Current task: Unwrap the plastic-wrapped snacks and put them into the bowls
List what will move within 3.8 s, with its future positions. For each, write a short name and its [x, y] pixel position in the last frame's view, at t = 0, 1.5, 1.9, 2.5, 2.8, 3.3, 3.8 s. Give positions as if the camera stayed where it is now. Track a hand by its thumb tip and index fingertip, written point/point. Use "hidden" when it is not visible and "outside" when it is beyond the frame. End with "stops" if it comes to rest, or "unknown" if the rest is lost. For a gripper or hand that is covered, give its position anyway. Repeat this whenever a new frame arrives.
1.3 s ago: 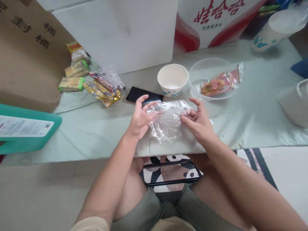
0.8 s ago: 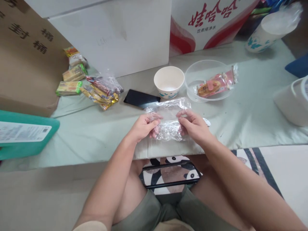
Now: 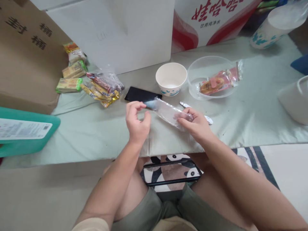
clear plastic wrap: [167, 112] hidden [173, 82] stops
right hand: [176, 120]/[182, 119] [188, 115]/[184, 115] [187, 124]/[195, 128] unknown

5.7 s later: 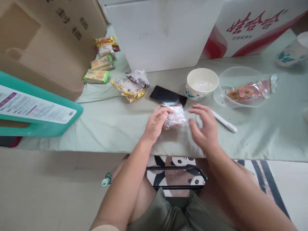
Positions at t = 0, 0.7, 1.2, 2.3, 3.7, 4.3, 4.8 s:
clear plastic wrap: hidden [177, 113] [158, 108] [167, 125] [174, 115] [176, 117] [178, 121]
bunch of red-brown and yellow snack packets: hidden [177, 113] [160, 109] [172, 130] [168, 115] [170, 117] [173, 123]
white utility knife: [223, 121] [188, 122] [198, 123] [228, 125] stops
right hand: [192, 120]/[187, 114] [186, 127]/[184, 133] [194, 125]/[191, 128] [184, 130]/[174, 117] [205, 113]/[202, 112] [214, 116]/[215, 117] [237, 118]/[239, 117]

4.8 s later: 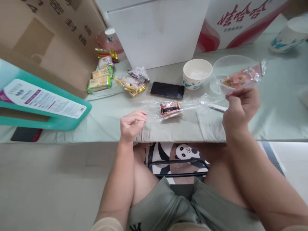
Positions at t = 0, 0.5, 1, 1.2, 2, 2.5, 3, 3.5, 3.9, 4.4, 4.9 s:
clear plastic wrap: [176, 108] [165, 124] [171, 115] [164, 110] [185, 113] [166, 115] [159, 116] [165, 110] [171, 109] [174, 108] [175, 110]
bunch of red-brown and yellow snack packets: [170, 109] [170, 111] [175, 112] [183, 100] [245, 73] [227, 80] stops
left hand: [145, 121]/[148, 125] [150, 112]/[145, 113] [161, 109]/[160, 112] [153, 100]/[151, 109] [166, 97]/[161, 110] [145, 105]/[145, 118] [134, 103]/[144, 117] [142, 102]/[146, 109] [147, 102]/[144, 100] [146, 105]/[143, 102] [150, 109]/[149, 108]
right hand: [227, 99]/[229, 97] [180, 122]/[180, 126] [175, 123]/[171, 102] [176, 107]/[179, 91] [232, 80]/[232, 65] [183, 110]/[191, 88] [195, 99]/[196, 100] [194, 103]/[194, 105] [202, 102]/[200, 94] [205, 100]/[205, 94] [203, 103]/[206, 107]

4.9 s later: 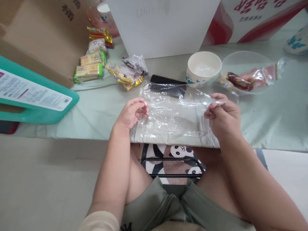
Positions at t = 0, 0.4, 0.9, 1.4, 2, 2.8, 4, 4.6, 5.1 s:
clear plastic wrap: [174, 110] [176, 113] [174, 115] [175, 115] [168, 135] [169, 117] [162, 122] [162, 121] [164, 115]
left hand: [146, 107]/[145, 106] [147, 108]/[145, 108] [150, 101]/[146, 107] [144, 103]/[144, 100] [152, 114]/[153, 106] [146, 91]/[159, 98] [166, 117]/[167, 106] [164, 117]/[164, 112] [164, 112]/[162, 114]
right hand: [207, 105]/[210, 110] [208, 110]/[214, 112] [205, 111]/[207, 112] [205, 108]/[205, 110] [196, 105]/[193, 103] [182, 109]/[184, 110] [168, 122]/[167, 117] [174, 117]/[173, 111] [179, 114]/[176, 113]

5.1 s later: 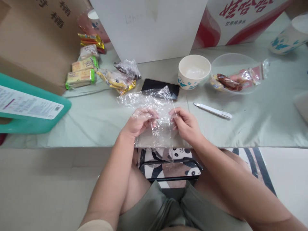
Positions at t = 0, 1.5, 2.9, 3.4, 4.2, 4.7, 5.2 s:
clear plastic wrap: [158, 119] [159, 130] [163, 119] [164, 122] [167, 117] [166, 120] [162, 113]
left hand: [157, 117]/[155, 118] [162, 119]/[157, 118] [154, 113]/[149, 98] [157, 115]/[151, 97] [154, 111]/[152, 107] [148, 105]/[152, 113] [153, 111]/[148, 106]
right hand: [173, 117]/[170, 117] [169, 121]/[168, 124] [178, 114]/[175, 116] [170, 116]/[174, 105] [173, 113]/[172, 107] [178, 113]/[178, 112] [172, 113]/[173, 113]

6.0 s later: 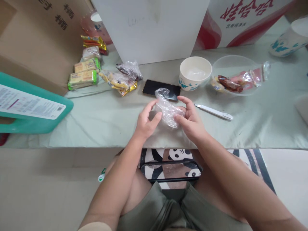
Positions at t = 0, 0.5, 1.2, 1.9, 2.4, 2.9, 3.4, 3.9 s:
clear plastic wrap: [167, 110] [168, 111] [176, 112] [172, 99] [194, 63] [196, 73] stops
plastic-wrapped yellow snack: [115, 81] [115, 81] [115, 81] [115, 81] [115, 81] [118, 83] [122, 86] [97, 84]
left hand: [162, 112]/[161, 102] [161, 113]/[161, 106] [181, 109]/[176, 104] [174, 95]/[162, 98] [195, 72]/[197, 69] [198, 60]/[206, 59] [133, 95]/[127, 82] [111, 81]/[95, 79]
right hand: [172, 114]/[176, 98] [172, 114]/[176, 100] [179, 111]/[179, 104] [185, 104]/[184, 102] [188, 97]/[188, 104] [196, 93]/[194, 99] [180, 104]/[181, 110] [159, 106]/[161, 110]

